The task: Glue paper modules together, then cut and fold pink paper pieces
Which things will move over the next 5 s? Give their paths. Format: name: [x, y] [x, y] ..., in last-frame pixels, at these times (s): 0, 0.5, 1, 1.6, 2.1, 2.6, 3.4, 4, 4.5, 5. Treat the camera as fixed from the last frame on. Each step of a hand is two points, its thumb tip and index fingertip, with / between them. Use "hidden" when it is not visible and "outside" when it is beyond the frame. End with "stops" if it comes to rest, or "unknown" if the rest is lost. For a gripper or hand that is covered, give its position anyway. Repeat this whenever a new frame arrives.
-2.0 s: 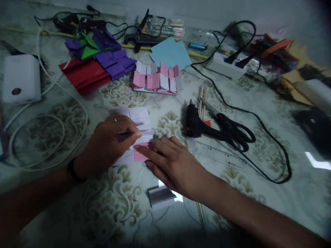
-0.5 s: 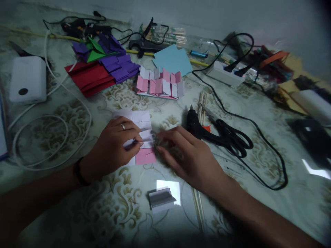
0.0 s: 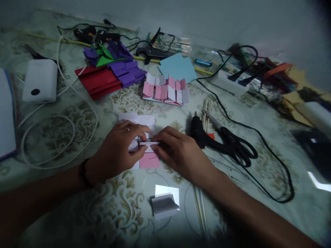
black hot glue gun: [203, 136] [203, 136] [203, 136] [203, 136] [203, 136] [204, 138] [275, 136] [196, 167] [179, 169] [175, 168]
left hand: [142, 143]/[147, 138] [142, 141]/[145, 147] [142, 140]/[145, 148] [144, 142]/[145, 149] [143, 143]/[145, 148] [143, 151]/[150, 144] [139, 150]/[146, 152] [141, 154]/[148, 149] [146, 160]/[150, 149] [145, 160]/[151, 148]
right hand: [153, 145]/[151, 143] [154, 146]/[152, 146] [149, 146]/[149, 146] [156, 143]/[154, 146] [177, 140]/[173, 142] [206, 147]/[204, 134] [244, 142]/[239, 149] [176, 173]/[193, 179] [162, 171]/[176, 179] [159, 171]/[173, 178]

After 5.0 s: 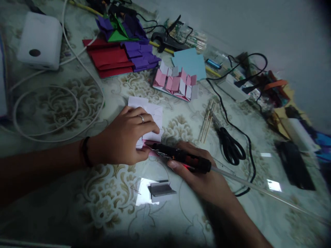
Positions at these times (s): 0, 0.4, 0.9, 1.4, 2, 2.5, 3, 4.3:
black hot glue gun: [181, 156] [182, 157] [188, 160] [200, 159] [202, 163] [199, 166] [192, 166] [186, 159]
left hand: [150, 147]/[157, 135] [150, 145]/[157, 134] [151, 144]/[157, 135] [149, 144]/[157, 135] [149, 144]/[157, 135] [146, 143]/[157, 136] [143, 140]/[157, 138] [149, 136]/[156, 136]
right hand: [165, 158]/[177, 166] [165, 158]/[176, 165] [169, 158]/[178, 164] [178, 159]/[187, 165] [180, 164]/[192, 171] [178, 168]/[188, 174] [171, 170]/[185, 177] [165, 160]/[177, 166]

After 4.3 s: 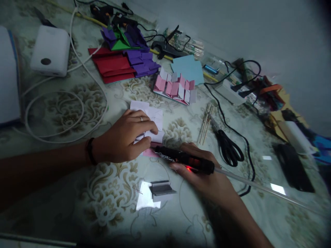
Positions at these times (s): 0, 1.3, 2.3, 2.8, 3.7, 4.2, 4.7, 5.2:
black hot glue gun: [185, 159] [219, 132] [213, 131] stops
small folded white paper module: [163, 190] [163, 190] [171, 171] [156, 149] [155, 148] [155, 148] [154, 148] [156, 145]
left hand: [150, 137]/[157, 138] [152, 131]/[157, 136] [153, 131]/[157, 139] [153, 128]/[158, 137] [154, 139]/[157, 138] [154, 145]/[158, 137] [150, 147]/[154, 142] [150, 145]/[153, 147]
right hand: [165, 160]/[177, 166] [216, 140]/[214, 131] [170, 172]/[169, 174] [161, 151]/[157, 151] [157, 151]/[153, 149] [156, 150]/[152, 149] [160, 152]/[158, 149] [162, 152]/[160, 149]

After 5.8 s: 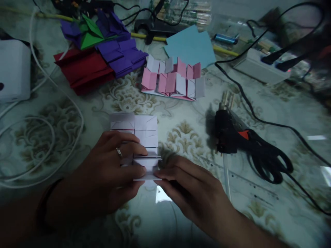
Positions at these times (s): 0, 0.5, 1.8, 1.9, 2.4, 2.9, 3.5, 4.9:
small folded white paper module: [147, 172] [149, 176] [146, 183] [145, 186] [144, 189] [144, 188] [147, 183] [145, 181]
white paper module assembly on pink base: [134, 146] [134, 147] [134, 152] stops
left hand: [141, 172]/[143, 176] [137, 171]/[140, 176] [139, 163]/[137, 173] [138, 163]/[137, 172] [136, 158]/[136, 168] [137, 163]/[136, 173] [139, 172]/[135, 181] [134, 165]/[149, 152]
right hand: [158, 179]/[155, 177] [161, 184]/[155, 183] [159, 197]/[153, 194] [158, 201]/[153, 198] [153, 212]/[152, 208] [155, 209]/[152, 206] [159, 193]/[159, 203] [159, 188]/[150, 179]

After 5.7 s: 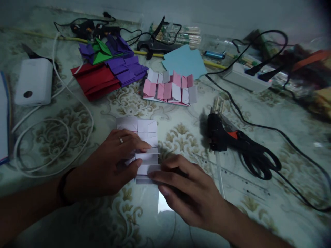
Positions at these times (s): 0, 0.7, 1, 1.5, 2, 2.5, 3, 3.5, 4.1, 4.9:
small folded white paper module: [147, 173] [147, 173] [147, 172] [146, 170] [148, 167] [148, 167] [149, 168] [148, 167] [181, 224] [177, 236]
white paper module assembly on pink base: [137, 149] [136, 149] [137, 149] [136, 150] [137, 148] [138, 146] [138, 147] [137, 148] [164, 205] [166, 212]
left hand: [138, 158]/[149, 152] [143, 157]/[148, 154] [140, 153]/[147, 156] [141, 154]/[147, 157] [140, 166]/[141, 169] [142, 168]/[145, 173] [142, 166]/[143, 175] [141, 166]/[141, 173] [148, 204]/[174, 197] [143, 182]/[147, 185]
right hand: [162, 184]/[151, 178] [163, 178]/[151, 166] [160, 175]/[149, 162] [155, 181]/[149, 174] [153, 173]/[148, 172] [153, 173]/[150, 171] [152, 171]/[147, 174] [153, 171]/[152, 176] [188, 221]/[191, 231] [197, 234]/[187, 231]

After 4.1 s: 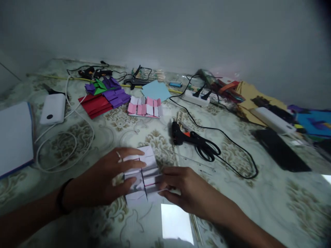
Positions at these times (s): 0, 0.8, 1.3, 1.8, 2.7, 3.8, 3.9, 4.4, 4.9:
small folded white paper module: [155, 191] [154, 201] stops
white paper module assembly on pink base: [142, 176] [144, 183] [142, 185] stops
stack of white and pink paper sheets: [14, 139] [14, 139] [14, 139] [14, 139] [12, 141] [6, 140] [6, 140] [23, 136] [23, 132]
left hand: [132, 175]/[145, 167] [131, 169]/[133, 171] [131, 173]/[132, 173] [132, 173]/[133, 172] [23, 174]/[12, 153] unknown
right hand: [158, 187]/[160, 193] [160, 190]/[155, 189] [159, 184]/[153, 189] [158, 184]/[152, 190] [153, 210]/[145, 189] [155, 203]/[146, 190] [155, 202]/[147, 190] [155, 200]/[146, 189] [148, 180]/[138, 169]

